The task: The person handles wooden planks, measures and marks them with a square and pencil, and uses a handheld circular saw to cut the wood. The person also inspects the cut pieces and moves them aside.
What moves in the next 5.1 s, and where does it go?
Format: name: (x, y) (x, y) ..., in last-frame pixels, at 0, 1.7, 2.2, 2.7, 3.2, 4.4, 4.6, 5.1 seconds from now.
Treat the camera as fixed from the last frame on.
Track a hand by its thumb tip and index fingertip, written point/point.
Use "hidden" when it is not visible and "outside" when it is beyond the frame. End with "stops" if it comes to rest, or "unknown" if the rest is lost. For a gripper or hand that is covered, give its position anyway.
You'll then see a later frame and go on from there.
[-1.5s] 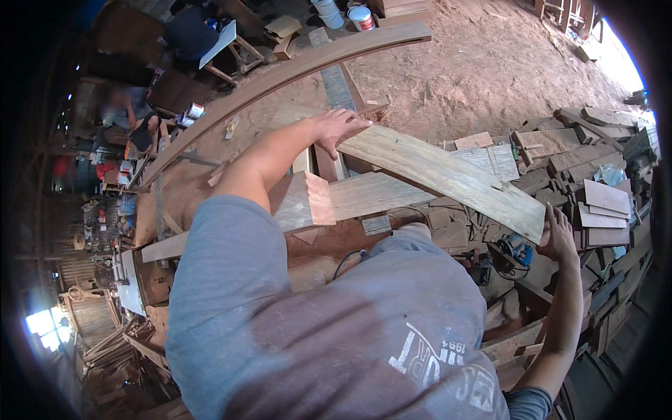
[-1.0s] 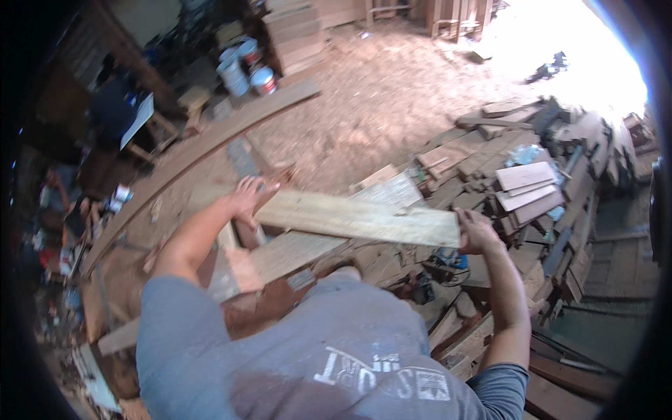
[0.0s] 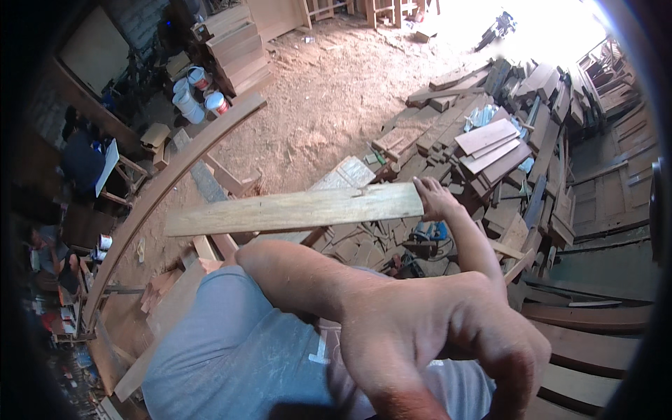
long pale wooden plank: (297, 210) (301, 207) (315, 207) (313, 208) (321, 206) (326, 204) (335, 202) (361, 206)
braced wooden square: (504, 250) (504, 250) (504, 250) (500, 256) (495, 239) (421, 195) (415, 189) (392, 194)
left hand: outside (390, 234)/(399, 202) (357, 226)/(374, 197) (361, 224)/(376, 197) (368, 221)/(380, 199) (365, 201)/(372, 185) stops
right hand: (425, 220)/(417, 177) (422, 217)/(414, 177) (438, 229)/(460, 203) (485, 286)/(501, 294) (488, 278)/(498, 280) (418, 244)/(413, 239) (422, 261)/(413, 261) (380, 271)/(377, 274)

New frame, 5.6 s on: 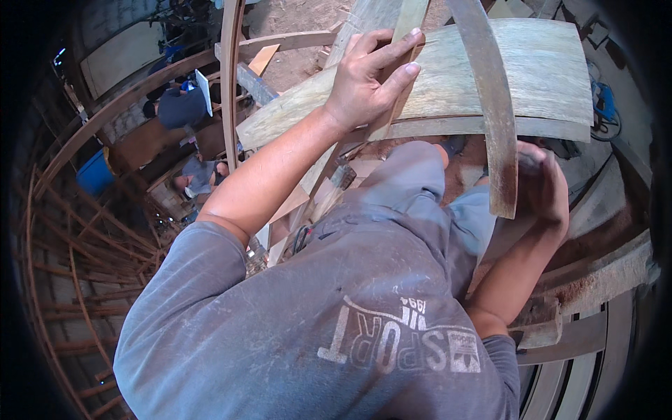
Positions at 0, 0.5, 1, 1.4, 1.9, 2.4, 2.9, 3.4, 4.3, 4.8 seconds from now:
long pale wooden plank: (404, 84) (351, 96) (361, 94) (362, 98) (370, 94) (373, 90) (372, 87) (378, 80) (429, 43) (418, 67)
braced wooden square: (446, 68) (416, 64) (430, 67) (432, 58) (434, 47) (427, 44) (428, 47) (432, 37) (394, 48) (437, 44)
red handheld circular saw: (558, 136) (558, 136) (558, 136) (558, 136) (558, 136) (558, 136) (558, 136) (558, 136) (558, 136) (561, 168)
left hand: (413, 72)/(417, 37) (406, 74)/(397, 31) (325, 91)/(307, 82) (334, 98)/(313, 90) (334, 96)/(313, 90) (436, 82)/(379, 23) (430, 73)/(386, 22) (430, 64)/(417, 21) (371, 84)/(367, 42) (400, 80)/(394, 44)
right hand: (545, 149)/(514, 142) (513, 149)/(506, 142) (524, 148)/(518, 138) (541, 126)/(532, 119) (545, 116)/(536, 108) (538, 115)/(530, 108) (535, 112)/(528, 106) (534, 113)/(526, 109) (521, 111)/(526, 112) (557, 154)/(566, 162)

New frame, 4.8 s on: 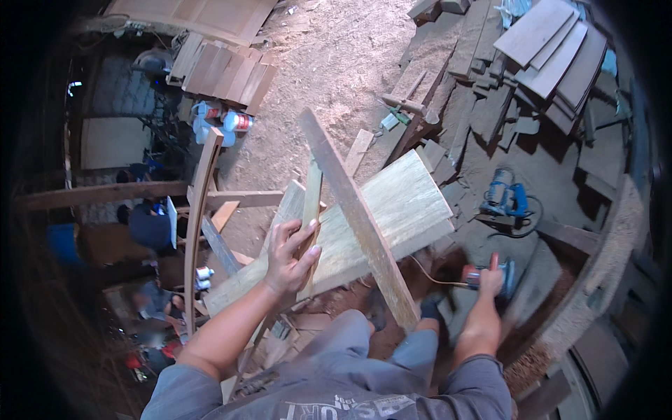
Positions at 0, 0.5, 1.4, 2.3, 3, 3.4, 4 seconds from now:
long pale wooden plank: (331, 239) (300, 255) (291, 263) (286, 264) (282, 267) stops
braced wooden square: (336, 226) (350, 216) (355, 199) (349, 193) (349, 193) (347, 189) (345, 189)
red handheld circular saw: (490, 278) (494, 275) (434, 312) (422, 292) (406, 271) (397, 256) (378, 232)
left hand: (317, 250)/(314, 223) (333, 237)/(331, 211) (341, 233)/(343, 207) stops
right hand: (485, 268)/(497, 270) (511, 274)/(508, 270) (446, 331)/(467, 299) (437, 315)/(454, 276) (417, 292)/(436, 251) (409, 273)/(429, 235) (389, 239)/(408, 208)

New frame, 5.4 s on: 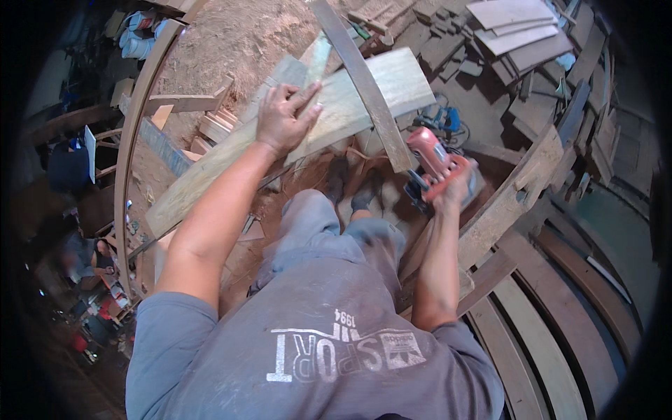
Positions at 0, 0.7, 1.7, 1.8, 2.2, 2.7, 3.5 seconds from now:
long pale wooden plank: (284, 131) (325, 111) (269, 125) (267, 128) (278, 122) (255, 140) (250, 142)
braced wooden square: (338, 94) (301, 102) (351, 97) (384, 102) (527, 179) (515, 167) hidden
red handheld circular saw: (441, 170) (406, 189) (409, 175) (410, 173) (410, 173) (410, 173) hidden
left hand: (319, 109)/(319, 87) (291, 126)/(290, 94) (316, 102)/(315, 76) (312, 99)/(312, 75) (322, 101)/(321, 79) (310, 101)/(305, 78) (304, 137)/(305, 138)
right hand: (475, 159)/(452, 157) (406, 171)/(410, 172) (400, 130)/(390, 136) (432, 138)/(423, 141) (532, 208)/(519, 203) (515, 175)/(527, 189) (415, 49)/(413, 62)

